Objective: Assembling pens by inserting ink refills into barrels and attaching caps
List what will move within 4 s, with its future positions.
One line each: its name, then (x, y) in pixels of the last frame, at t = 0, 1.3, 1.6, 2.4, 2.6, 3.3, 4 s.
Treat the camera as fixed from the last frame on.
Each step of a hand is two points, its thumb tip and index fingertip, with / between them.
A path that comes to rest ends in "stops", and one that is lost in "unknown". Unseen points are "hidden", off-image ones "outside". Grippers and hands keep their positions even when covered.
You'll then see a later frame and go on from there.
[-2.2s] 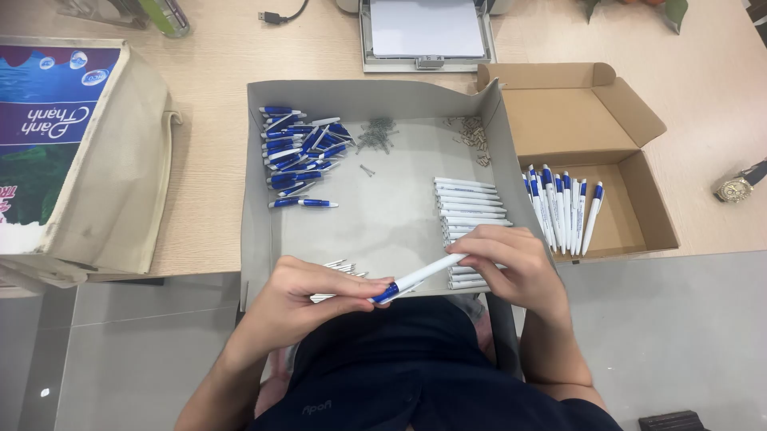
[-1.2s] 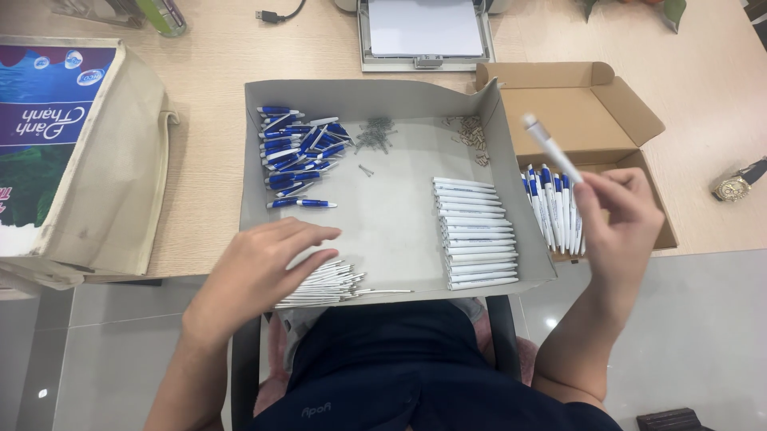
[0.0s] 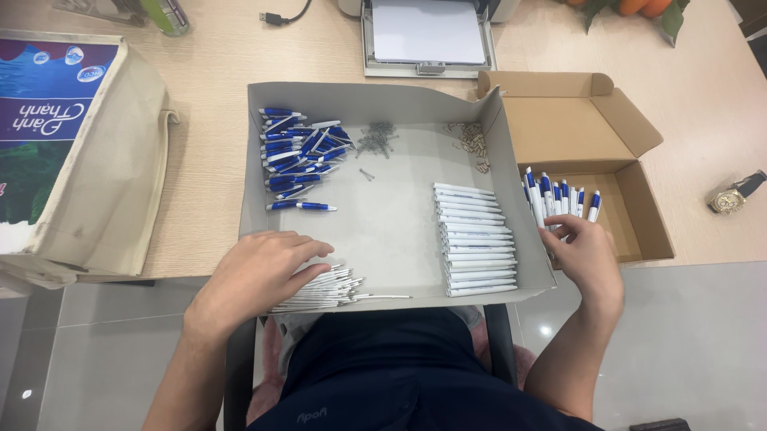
left hand: (322, 270)/(323, 263) (305, 280)/(311, 278) (307, 288)/(310, 275) (310, 281)/(308, 273) (317, 269)/(317, 267) (354, 181)/(358, 171) (346, 189)/(355, 180)
right hand: (539, 236)/(541, 225) (538, 199)/(531, 211) (489, 209)/(481, 214) (464, 196)/(466, 197) (460, 191)/(463, 188) (457, 201)/(456, 196) (455, 193)/(454, 180)

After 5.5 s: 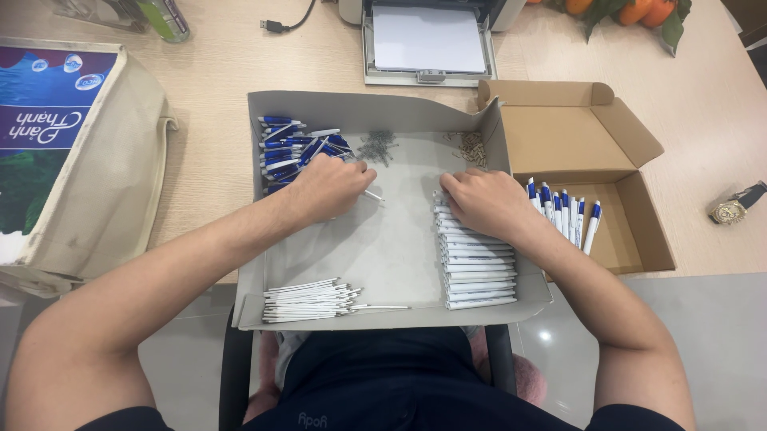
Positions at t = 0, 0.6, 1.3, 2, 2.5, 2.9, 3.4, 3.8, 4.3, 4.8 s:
thin white ink refill: (368, 193) (366, 186) (367, 183) (368, 178) (370, 190) (390, 246) (393, 246) (397, 245) (397, 250) (403, 256)
white pen barrel: (441, 194) (437, 193) (440, 195) (441, 196) (441, 191) (445, 226) (484, 315) hidden hidden hidden
small metal spring: hidden hidden hidden hidden hidden hidden hidden (448, 253) (430, 246) (430, 253)
left hand: (351, 189)/(356, 182) (349, 179)/(356, 173) (349, 177)/(357, 169) (347, 171)/(359, 164) (353, 178)/(361, 180) (389, 231)/(395, 229) (415, 285)/(417, 254) (376, 245)/(393, 246) (375, 245)/(391, 248) (382, 252)/(395, 252)
right hand: (456, 197)/(454, 190) (448, 199)/(447, 191) (448, 200)/(446, 193) (445, 200)/(445, 193) (446, 194)/(447, 187) (428, 233)/(421, 213) (435, 267)/(426, 264) (464, 242)/(452, 262) (453, 246)/(439, 247) (446, 251)/(433, 253)

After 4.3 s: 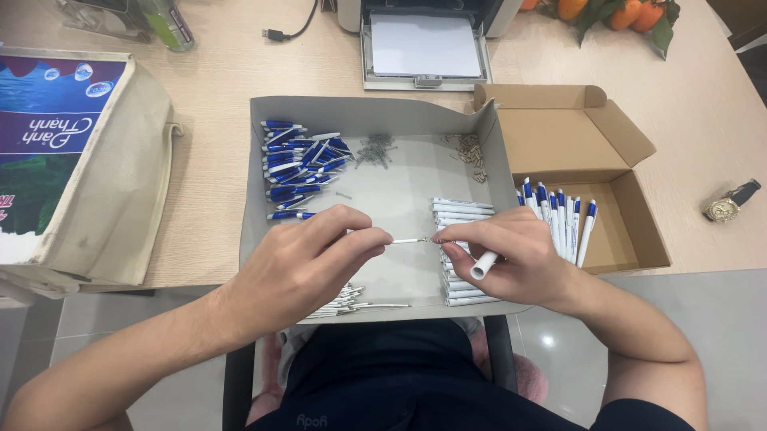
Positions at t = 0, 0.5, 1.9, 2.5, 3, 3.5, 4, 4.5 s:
white pen barrel: (485, 263) (478, 269) (421, 256) (408, 269) (414, 273) (398, 270) (394, 266) hidden
left hand: (373, 238)/(388, 240) (379, 245)/(392, 244) (371, 255)/(373, 260) (395, 263)/(389, 271) (390, 268)/(383, 271) (385, 267)/(380, 268) (388, 266)/(384, 263) (389, 267)/(387, 263)
right hand: (449, 239)/(435, 240) (442, 244)/(429, 246) (428, 259)/(401, 252) (414, 272)/(402, 272) (433, 195)/(440, 199) (481, 173)/(475, 174) stops

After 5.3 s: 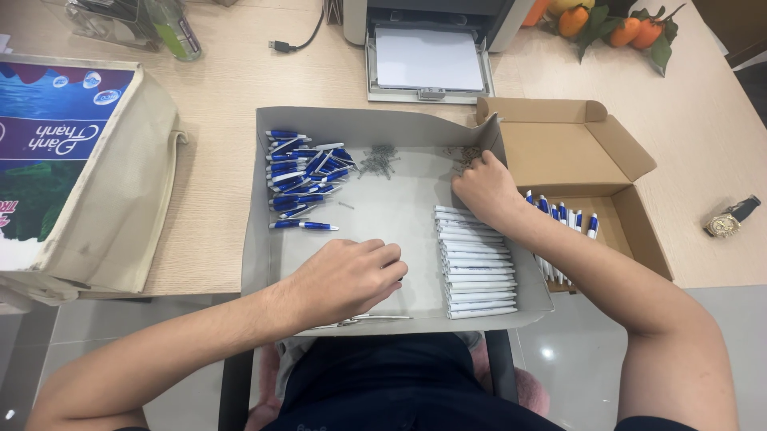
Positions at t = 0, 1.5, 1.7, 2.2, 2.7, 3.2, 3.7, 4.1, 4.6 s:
left hand: (392, 282)/(391, 276) (390, 280)/(385, 276) (388, 283)/(385, 278) (391, 282)/(390, 274) (391, 283)/(386, 276) (394, 286)/(393, 280) (392, 285)/(385, 281) (378, 283)/(369, 272) (313, 260)/(324, 242)
right hand: (482, 192)/(471, 190) (478, 191)/(469, 189) (476, 189)/(468, 189) (447, 189)/(444, 190) (420, 276)/(417, 280) (408, 283)/(411, 288) (409, 278)/(408, 283) (405, 273)/(399, 277) (405, 268)/(392, 267)

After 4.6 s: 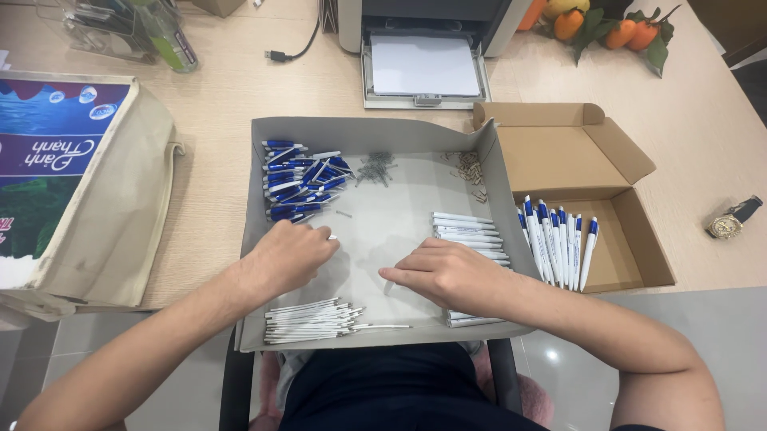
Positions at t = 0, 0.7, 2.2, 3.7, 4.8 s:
blue pen cap with clip: (314, 234) (314, 234) (365, 252) (396, 283) (386, 302)
left hand: (310, 268)/(321, 250) (295, 222)/(306, 205) (358, 256)/(361, 248) (390, 290)/(393, 281) (386, 306)/(392, 294)
right hand: (402, 277)/(388, 276) (397, 284)/(381, 286) (415, 248)/(388, 252) (407, 298)/(384, 259) (412, 320)/(391, 279)

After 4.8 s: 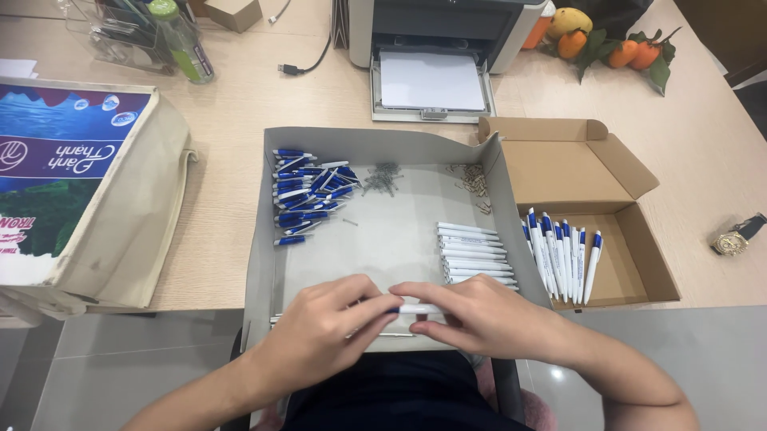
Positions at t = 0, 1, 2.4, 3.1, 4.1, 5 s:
blue pen cap with clip: (392, 310) (360, 315) (364, 306) (364, 313) (364, 309) (363, 306)
left hand: (391, 315)/(397, 302) (373, 325)/(379, 302) (373, 313)/(377, 300) (381, 324)/(382, 303) (380, 321)/(380, 302) (376, 318)/(379, 300)
right hand: (416, 330)/(396, 289) (465, 297)/(460, 290) (457, 300)/(451, 291) (460, 296)/(454, 308) (455, 300)/(450, 291) (458, 295)/(448, 296)

